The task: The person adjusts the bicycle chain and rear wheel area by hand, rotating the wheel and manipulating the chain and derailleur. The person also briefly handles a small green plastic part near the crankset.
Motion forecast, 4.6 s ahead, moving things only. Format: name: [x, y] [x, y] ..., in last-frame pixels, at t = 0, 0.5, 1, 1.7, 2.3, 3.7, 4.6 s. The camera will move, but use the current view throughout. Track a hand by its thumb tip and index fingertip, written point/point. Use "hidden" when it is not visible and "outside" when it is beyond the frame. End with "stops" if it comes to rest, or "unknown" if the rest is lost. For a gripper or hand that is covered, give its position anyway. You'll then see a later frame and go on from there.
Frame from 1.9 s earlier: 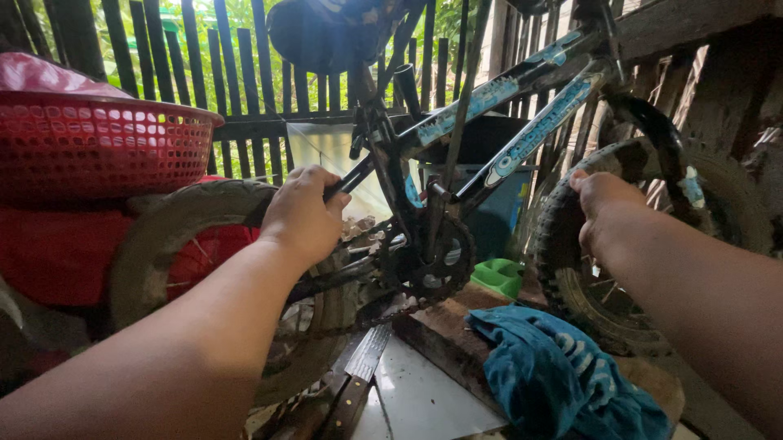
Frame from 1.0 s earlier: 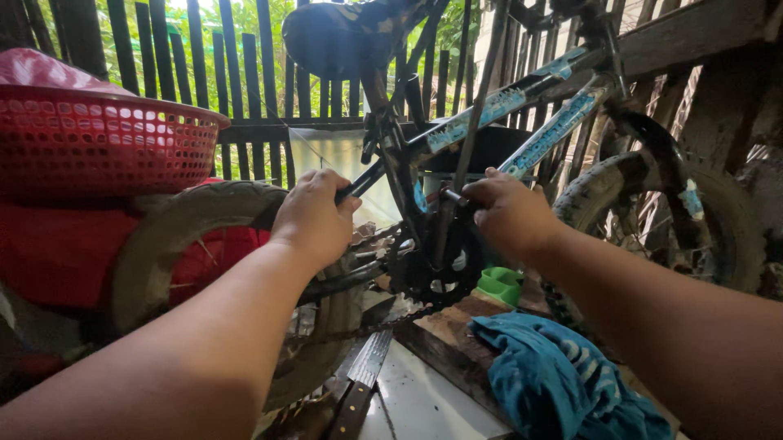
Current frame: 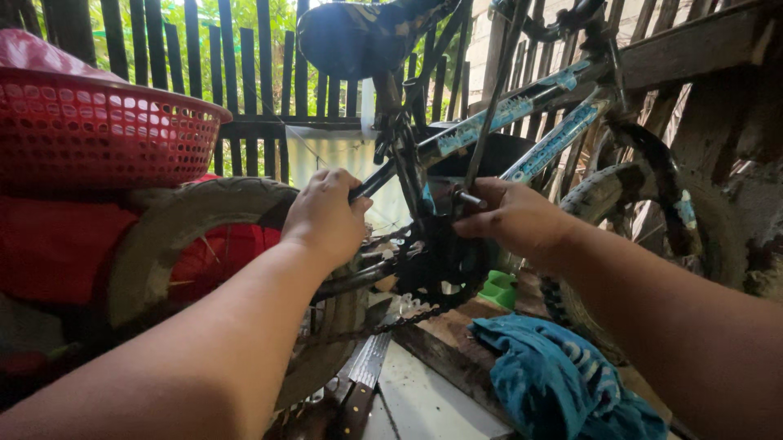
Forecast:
left hand: [366, 201]/[352, 185] [366, 202]/[350, 186] [366, 203]/[350, 186] [367, 205]/[352, 186] [371, 208]/[362, 176] [396, 134]/[367, 154] [384, 131]/[355, 152]
right hand: [457, 229]/[448, 202] [441, 208]/[439, 204] [434, 209]/[448, 205] [446, 211]/[446, 203] stops

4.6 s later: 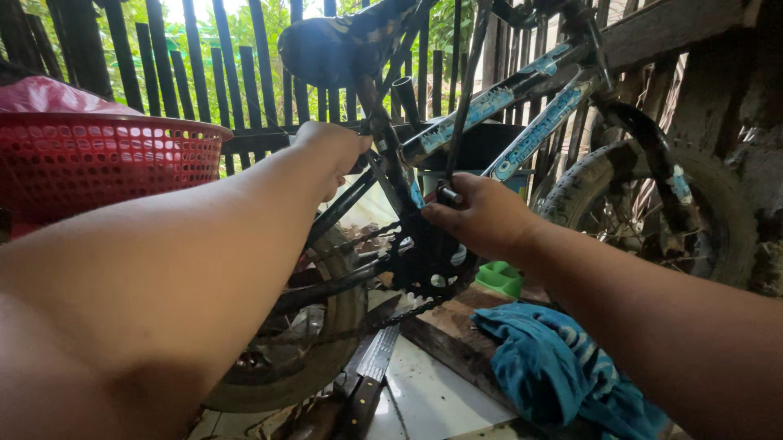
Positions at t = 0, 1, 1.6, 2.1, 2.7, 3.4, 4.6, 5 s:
left hand: [372, 137]/[348, 160] [325, 191]/[364, 151] [397, 208]/[403, 190] [414, 224]/[413, 196] [410, 226]/[412, 199] [424, 220]/[414, 223] [447, 247]/[429, 252] [442, 260]/[427, 264]
right hand: [427, 211]/[437, 203] [424, 210]/[431, 198] [454, 226]/[451, 215] [455, 222]/[451, 218] [465, 215]/[464, 214] [456, 234]/[458, 227] [477, 271]/[468, 262] [472, 260]/[466, 251]

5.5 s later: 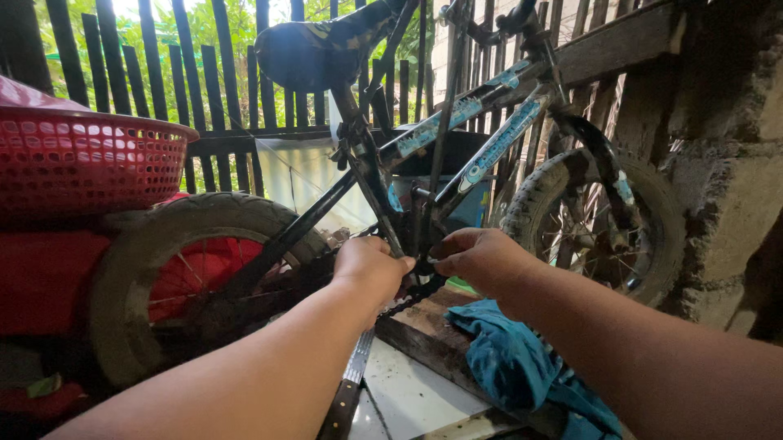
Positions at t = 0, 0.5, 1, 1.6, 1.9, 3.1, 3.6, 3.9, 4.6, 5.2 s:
left hand: [413, 262]/[397, 257] [412, 262]/[402, 266] [409, 264]/[401, 268] [404, 264]/[390, 261] [404, 262]/[389, 258] [348, 173]/[332, 157] [356, 156]/[336, 147] [360, 165]/[332, 143] [357, 168]/[345, 158] [361, 180]/[334, 139]
right hand: [440, 266]/[435, 256] [420, 254]/[426, 244] [417, 263]/[415, 256] stops

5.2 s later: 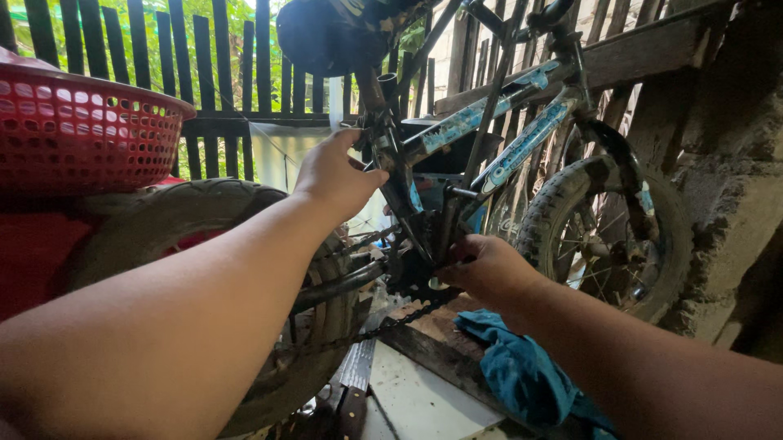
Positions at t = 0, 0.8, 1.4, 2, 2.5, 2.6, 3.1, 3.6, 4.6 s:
left hand: [385, 178]/[355, 130] [429, 266]/[427, 246] [423, 265]/[392, 191] [413, 262]/[388, 193] [424, 267]/[392, 191] [426, 269]/[393, 193] [426, 272]/[392, 194] [426, 268]/[392, 194] [420, 265]/[391, 198]
right hand: [438, 274]/[437, 264] [435, 269]/[436, 267] [442, 266]/[472, 236] [438, 272]/[453, 250] [444, 267]/[450, 247] [445, 268]/[454, 245] [443, 268]/[452, 243] stops

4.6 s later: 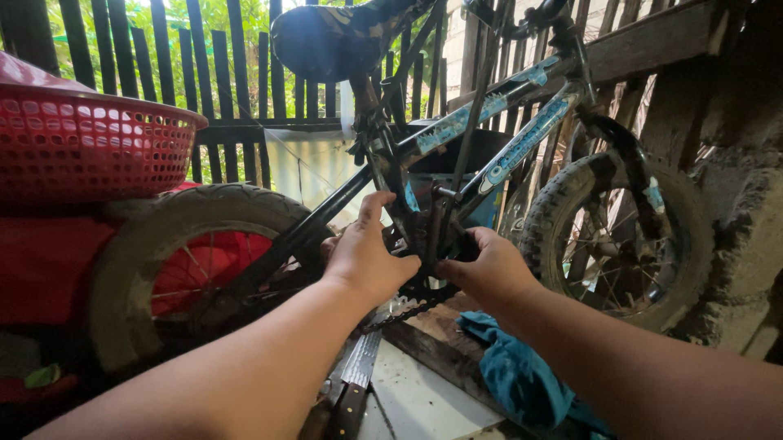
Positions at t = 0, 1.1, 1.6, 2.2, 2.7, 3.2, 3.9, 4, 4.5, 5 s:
small black and blue bicycle: [412, 198] [414, 198] [416, 189] [409, 185] [415, 195] [413, 198] [413, 198] [413, 198] [407, 191] [395, 194]
left hand: [416, 265]/[388, 199] [413, 256]/[391, 191] [384, 187]/[363, 142] [383, 205]/[349, 138] [369, 229]/[337, 175] [337, 280]/[296, 215] [322, 289]/[268, 216] [319, 289]/[267, 217] [266, 269]/[266, 243] [252, 276]/[257, 249]
right hand: [433, 265]/[447, 238] [447, 249]/[445, 222] [459, 161]/[459, 165] [468, 125]/[463, 132] [488, 216]/[487, 210] [474, 315]/[481, 285] [480, 341]/[466, 281] [471, 330]/[463, 270] [376, 323]/[369, 277] [338, 321]/[323, 251]

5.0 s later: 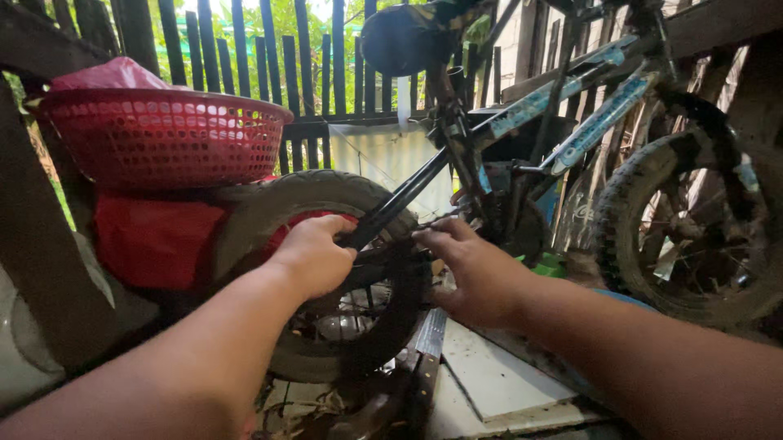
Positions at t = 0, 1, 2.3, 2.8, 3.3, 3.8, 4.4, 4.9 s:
left hand: [351, 255]/[352, 231] [307, 288]/[309, 276] [307, 300]/[309, 297] [299, 288]/[303, 272] [307, 275]/[311, 274] [305, 298]/[306, 292] [363, 211]/[364, 206] [418, 234]/[418, 216]
right hand: [432, 296]/[416, 233] [432, 310]/[404, 246] [420, 318]/[408, 256] [418, 320]/[408, 257] [419, 322]/[406, 258] [417, 320]/[402, 255] [456, 293]/[454, 277] [546, 212]/[544, 207]

